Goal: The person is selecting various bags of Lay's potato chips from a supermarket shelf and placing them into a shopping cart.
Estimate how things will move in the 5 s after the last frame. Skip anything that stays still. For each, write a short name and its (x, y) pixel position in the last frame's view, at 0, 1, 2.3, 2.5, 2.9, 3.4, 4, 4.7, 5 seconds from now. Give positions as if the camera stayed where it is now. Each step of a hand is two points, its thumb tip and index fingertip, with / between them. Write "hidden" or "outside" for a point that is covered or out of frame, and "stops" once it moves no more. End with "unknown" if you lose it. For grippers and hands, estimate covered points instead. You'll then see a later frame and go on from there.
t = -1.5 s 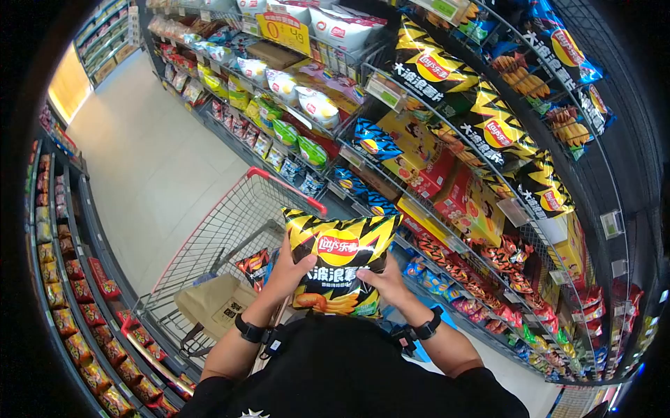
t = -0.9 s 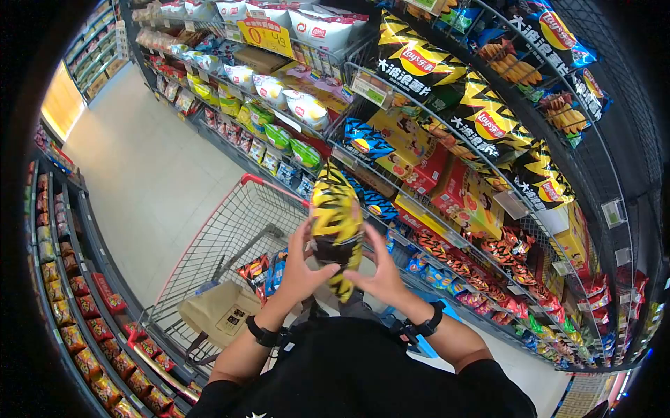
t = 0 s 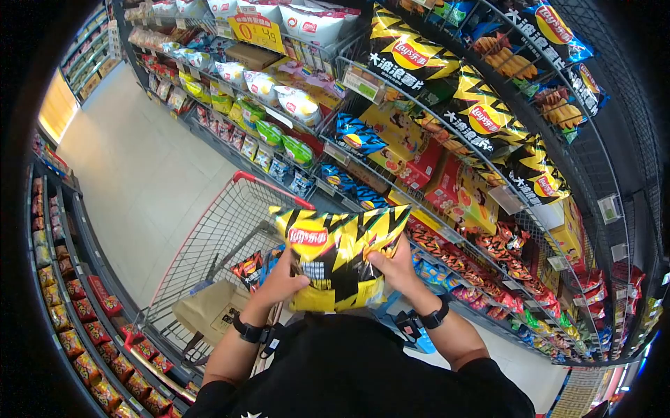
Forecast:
yellow and black Lay's chip bag: (337, 259) (329, 259) (282, 278) (262, 280) (240, 262) (250, 250) stops
yellow and black Lay's chip bag: (538, 178) (538, 178) (538, 178) (538, 178) (538, 178) (538, 178) (538, 178) (545, 170) (537, 200)
left hand: (312, 281)/(306, 240) (307, 248)/(312, 245) (268, 289)/(273, 285) (250, 289)/(254, 286) (238, 269)/(241, 274) (297, 257)/(298, 253) (503, 181)/(505, 162) (566, 202)/(564, 157) (561, 232)/(560, 197)
right hand: (371, 254)/(374, 227) (348, 249)/(344, 248) (297, 284)/(304, 274) (294, 287)/(295, 276) (317, 284)/(315, 280) (388, 258)/(382, 254) (554, 220)/(556, 204) (581, 225)/(591, 207) (580, 258)/(596, 233)

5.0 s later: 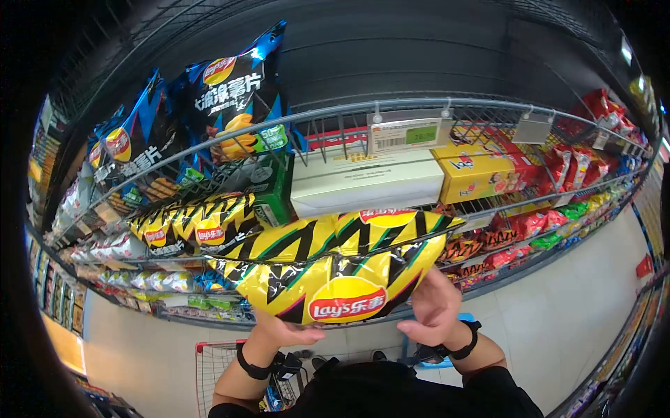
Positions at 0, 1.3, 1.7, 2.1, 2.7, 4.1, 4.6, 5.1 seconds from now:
yellow and black Lay's chip bag: (340, 269) (341, 345) (345, 340) (346, 339) (331, 338) (351, 342) (351, 342) (332, 337)
left hand: (319, 330)/(305, 284) (326, 363)/(308, 339) (329, 358)/(313, 332) (328, 356)/(314, 330) (342, 357)/(316, 336) (328, 338)/(330, 335) (329, 340)/(329, 338) (334, 361)/(314, 344)
right hand: (398, 324)/(411, 263) (366, 349)/(359, 323) (370, 343)/(364, 322) (371, 340)/(362, 328) (360, 358)/(352, 330) (366, 327)/(361, 326) (366, 329)/(362, 328) (341, 344)/(343, 321)

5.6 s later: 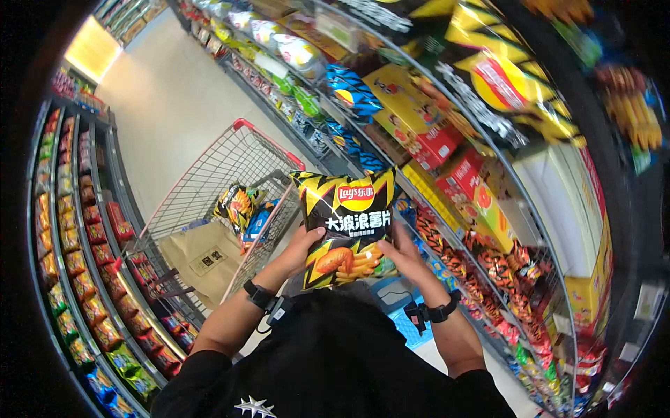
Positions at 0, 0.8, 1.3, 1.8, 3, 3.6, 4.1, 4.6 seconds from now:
yellow and black Lay's chip bag: (349, 227) (243, 196) (245, 169) (249, 165) stops
yellow and black Lay's chip bag: (492, 89) (492, 89) (492, 89) (492, 89) (454, 81) (401, 185) (436, 270) (434, 286)
left hand: (323, 229)/(332, 222) (228, 194)/(238, 200) (245, 175)/(239, 173) (358, 56)/(371, 40) (356, 94)/(395, 16) (379, 167)/(383, 148) (425, 255)/(423, 222) (428, 298)/(423, 262)
right hand: (378, 242)/(385, 219) (271, 201)/(278, 198) (299, 179)/(300, 176) (475, 117)/(490, 102) (446, 153)/(567, 117) (421, 210)/(452, 191) (456, 285)/(459, 267) (425, 330)/(447, 299)

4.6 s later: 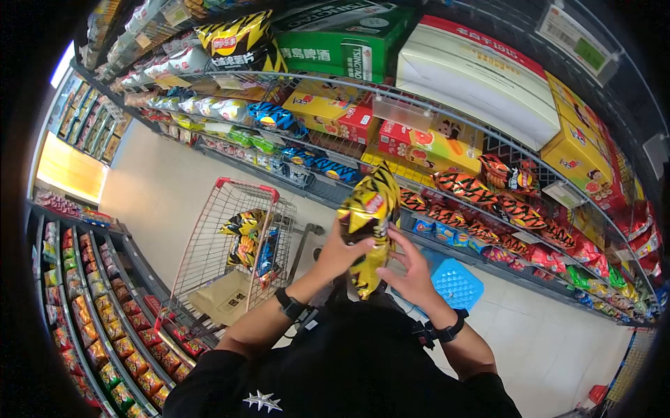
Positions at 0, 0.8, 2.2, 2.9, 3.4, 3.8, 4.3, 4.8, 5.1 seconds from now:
yellow and black Lay's chip bag: (370, 227) (356, 228) (223, 286) (230, 278) stops
orange and black Lay's chip bag: (462, 187) (462, 187) (462, 187) (462, 187) (464, 174) (448, 171) (342, 218) (276, 247) (270, 237)
left hand: (373, 241)/(358, 214) (336, 223)/(336, 217) (217, 284)/(215, 288) (337, 189)/(343, 178) (443, 171)/(448, 159) (428, 171)/(427, 168) (299, 211)/(297, 184) (244, 245)/(248, 231) (237, 245)/(240, 230)
right hand: (379, 270)/(388, 233) (379, 223)/(376, 220) (243, 236)/(245, 233) (394, 204)/(394, 196) (484, 192)/(497, 178) (474, 195)/(491, 180) (334, 229)/(340, 214) (257, 251)/(265, 238) (250, 235)/(259, 229)

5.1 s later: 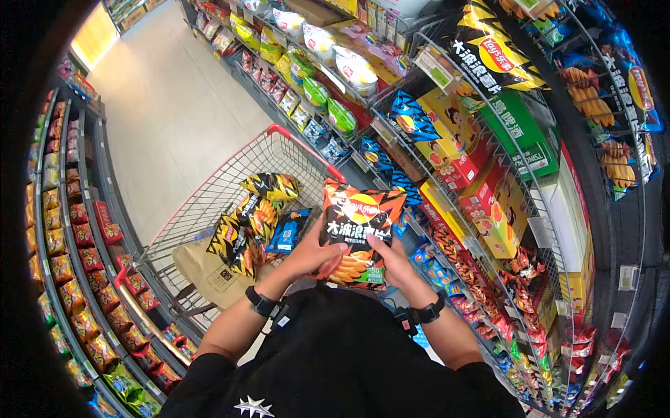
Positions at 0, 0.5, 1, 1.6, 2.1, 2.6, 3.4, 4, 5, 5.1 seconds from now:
orange and black Lay's chip bag: (357, 233) (365, 227) (356, 210) (366, 225) (360, 220) (356, 219) (293, 238) (263, 249) (271, 263) (271, 263)
left hand: (345, 243)/(337, 216) (356, 224)/(351, 216) (359, 227)/(345, 196) (352, 241)/(355, 216) (347, 207)/(346, 205) (344, 220)/(338, 208) (277, 230)/(285, 232) (257, 255)/(248, 236) (596, 374)/(614, 354) (607, 362)/(616, 354)
right hand: (370, 237)/(367, 227) (379, 231)/(371, 226) (364, 236)/(376, 209) (389, 216)/(394, 201) (376, 222)/(368, 217) (370, 224)/(368, 215) (308, 249)/(311, 233) (337, 248)/(335, 243) (462, 294)/(459, 289) (478, 294)/(478, 288)

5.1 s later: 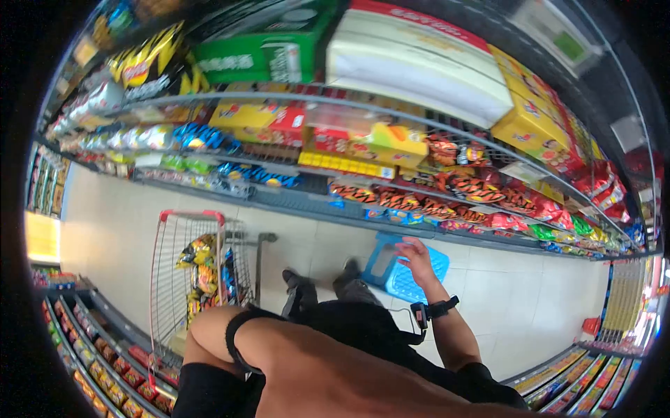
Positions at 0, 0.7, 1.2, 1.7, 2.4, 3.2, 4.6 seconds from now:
orange and black Lay's chip bag: (468, 188) (485, 169) (469, 167) (434, 214) (305, 280) (207, 281) (242, 227)
left hand: outside (463, 182)/(460, 156) (448, 188)/(446, 166) (411, 243)/(392, 191) (301, 284)/(294, 265) (220, 286)/(213, 273) (241, 247)/(232, 239)
right hand: (401, 249)/(400, 242) (493, 182)/(501, 174) (483, 179)/(486, 177) (469, 208)/(468, 209) (324, 278)/(318, 261) (235, 298)/(228, 276) (255, 225)/(253, 221)

